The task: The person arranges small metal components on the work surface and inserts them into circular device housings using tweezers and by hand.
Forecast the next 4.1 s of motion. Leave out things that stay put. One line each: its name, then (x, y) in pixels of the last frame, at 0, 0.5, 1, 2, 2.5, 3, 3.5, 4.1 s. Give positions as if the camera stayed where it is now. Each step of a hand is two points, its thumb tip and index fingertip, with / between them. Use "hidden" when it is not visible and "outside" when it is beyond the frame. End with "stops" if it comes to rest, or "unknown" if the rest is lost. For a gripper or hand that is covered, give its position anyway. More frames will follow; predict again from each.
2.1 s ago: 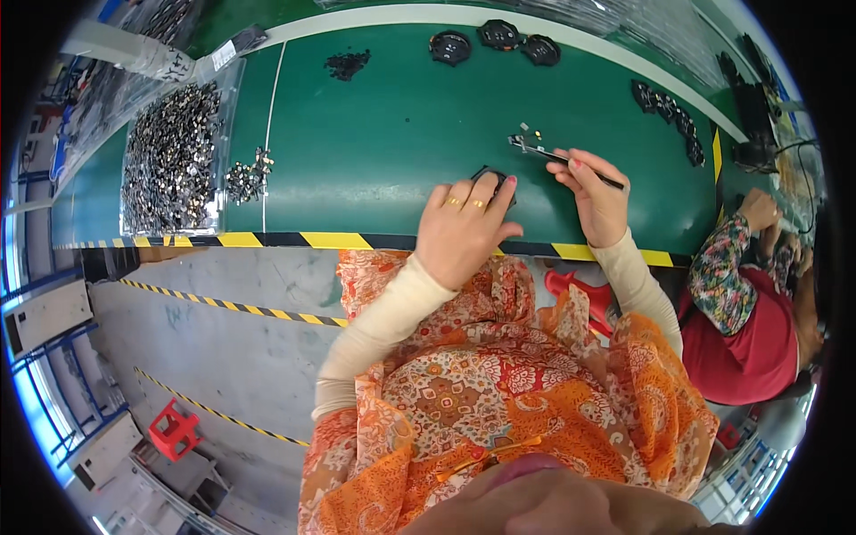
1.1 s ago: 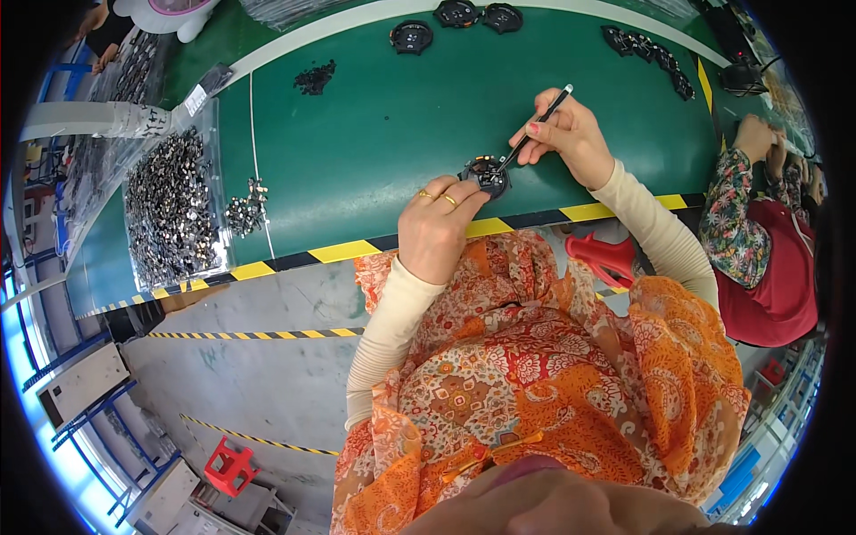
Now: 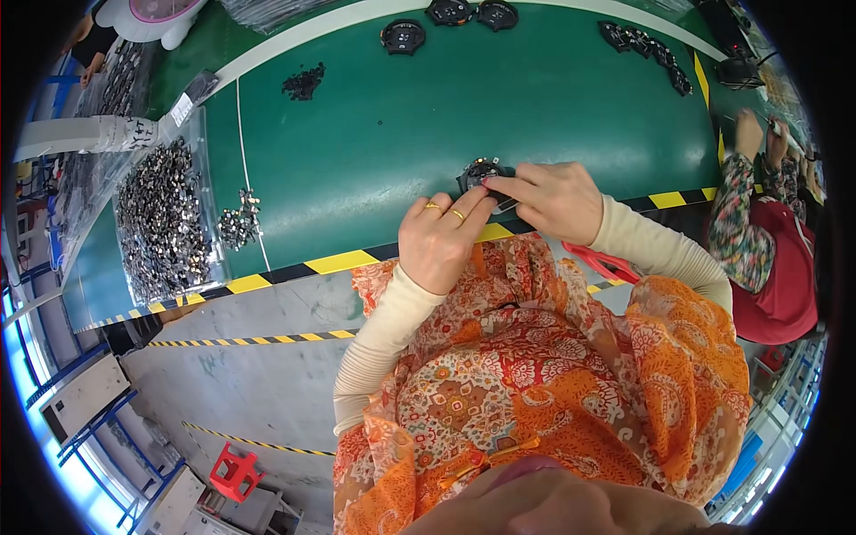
black tweezers: (508, 205) (482, 112) (456, 41) (452, 92) (402, 165) (303, 175) (343, 124) (377, 78)
round black device housing: (484, 182) (572, 43) (580, 42) stops
small flex component with metal contacts: (486, 169) (574, 37) stops
small flex component with metal contacts: hidden hidden hidden hidden hidden hidden (336, 146) (364, 111)
left hand: (474, 222)/(485, 199) (464, 222)/(484, 197) (462, 209)/(478, 187) (378, 188)/(370, 145) (430, 217)/(420, 188) (303, 215)/(291, 201) (313, 205)/(288, 195) (358, 158)/(337, 142)
right hand: (525, 199)/(493, 180) (581, 62)/(569, 46) (467, 46)/(455, 23) (434, 85)/(415, 70) (392, 194)/(369, 185) (309, 162)/(280, 171) (343, 133)/(339, 126) (371, 99)/(370, 98)

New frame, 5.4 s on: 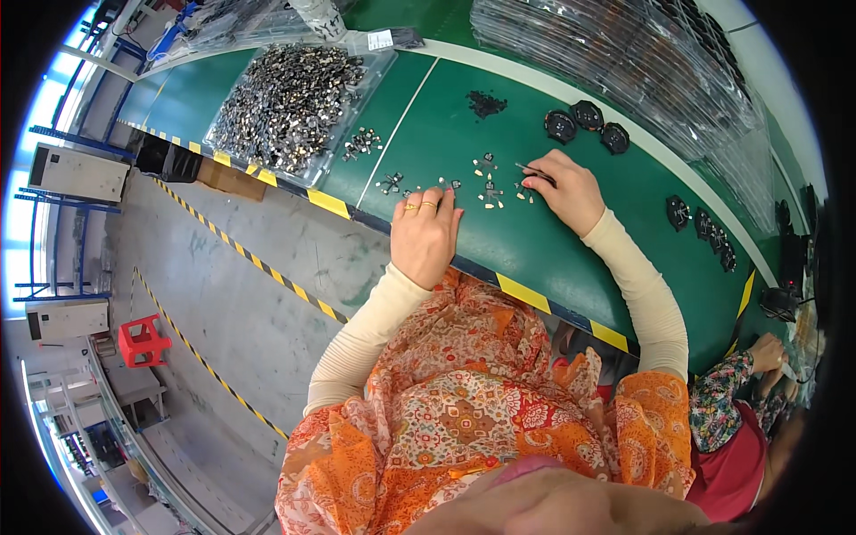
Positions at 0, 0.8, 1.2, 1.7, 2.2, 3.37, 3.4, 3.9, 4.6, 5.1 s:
black tweezers: (534, 171) (523, 178) (522, 179) (522, 180) (483, 158) (589, 172) (588, 166) (520, 145) (521, 211) (517, 214)
small flex component with metal contacts: (491, 194) (491, 194) (491, 194) (491, 194) (491, 194) (491, 194) (491, 194) (491, 194) (494, 175) (499, 181)
small flex component with metal contacts: (448, 186) (450, 184) (450, 184) (450, 184) (448, 176) (441, 168) stops
left hand: (455, 214)/(449, 191) (400, 177)/(393, 169) (365, 175)/(366, 165) (370, 181)/(371, 172) (442, 217)/(445, 190) (477, 214)/(480, 188) (493, 215)/(497, 185) (497, 242)/(494, 208) (494, 241)/(496, 210) (489, 237)/(495, 212)
right hand: (528, 180)/(530, 170) (524, 180)/(522, 173) (524, 182)/(521, 175) (524, 181)/(519, 171) (494, 158)/(483, 148) (579, 151)/(565, 144) (591, 139)/(573, 136) (523, 151)/(512, 135) (547, 241)/(533, 224) (540, 247)/(528, 230)

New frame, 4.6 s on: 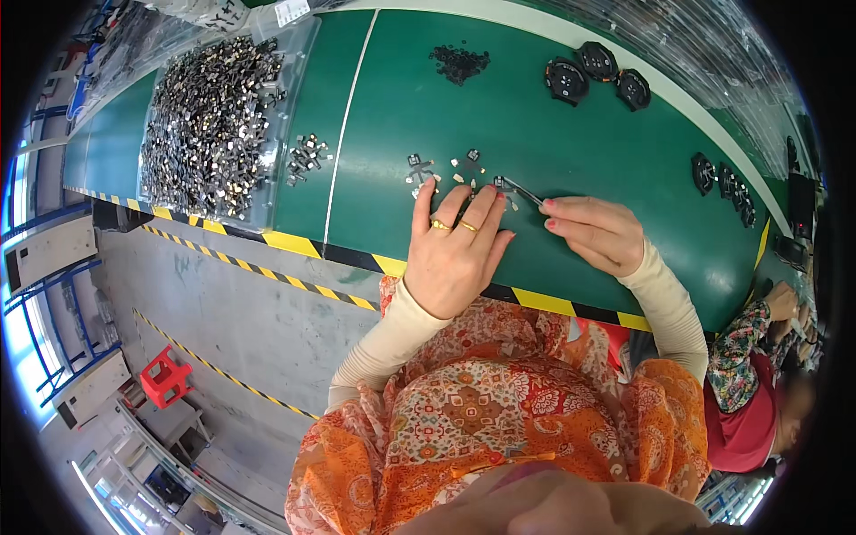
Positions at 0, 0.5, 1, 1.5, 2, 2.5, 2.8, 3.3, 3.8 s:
black tweezers: (531, 198) (525, 201) (528, 200) (527, 202) (574, 167) stops
left hand: (501, 236)/(499, 200) (495, 233)/(498, 203) (492, 234)/(497, 203) (493, 233)/(499, 204) (487, 230)/(495, 200) (484, 230)/(490, 203) (484, 223)/(489, 192) (495, 233)/(501, 203) unknown
right hand: (566, 231)/(550, 217) (557, 237)/(544, 224) (561, 229)/(550, 216) (565, 224)/(554, 213) (578, 183)/(564, 174) (565, 171)/(549, 162) (571, 167)/(557, 156) stops

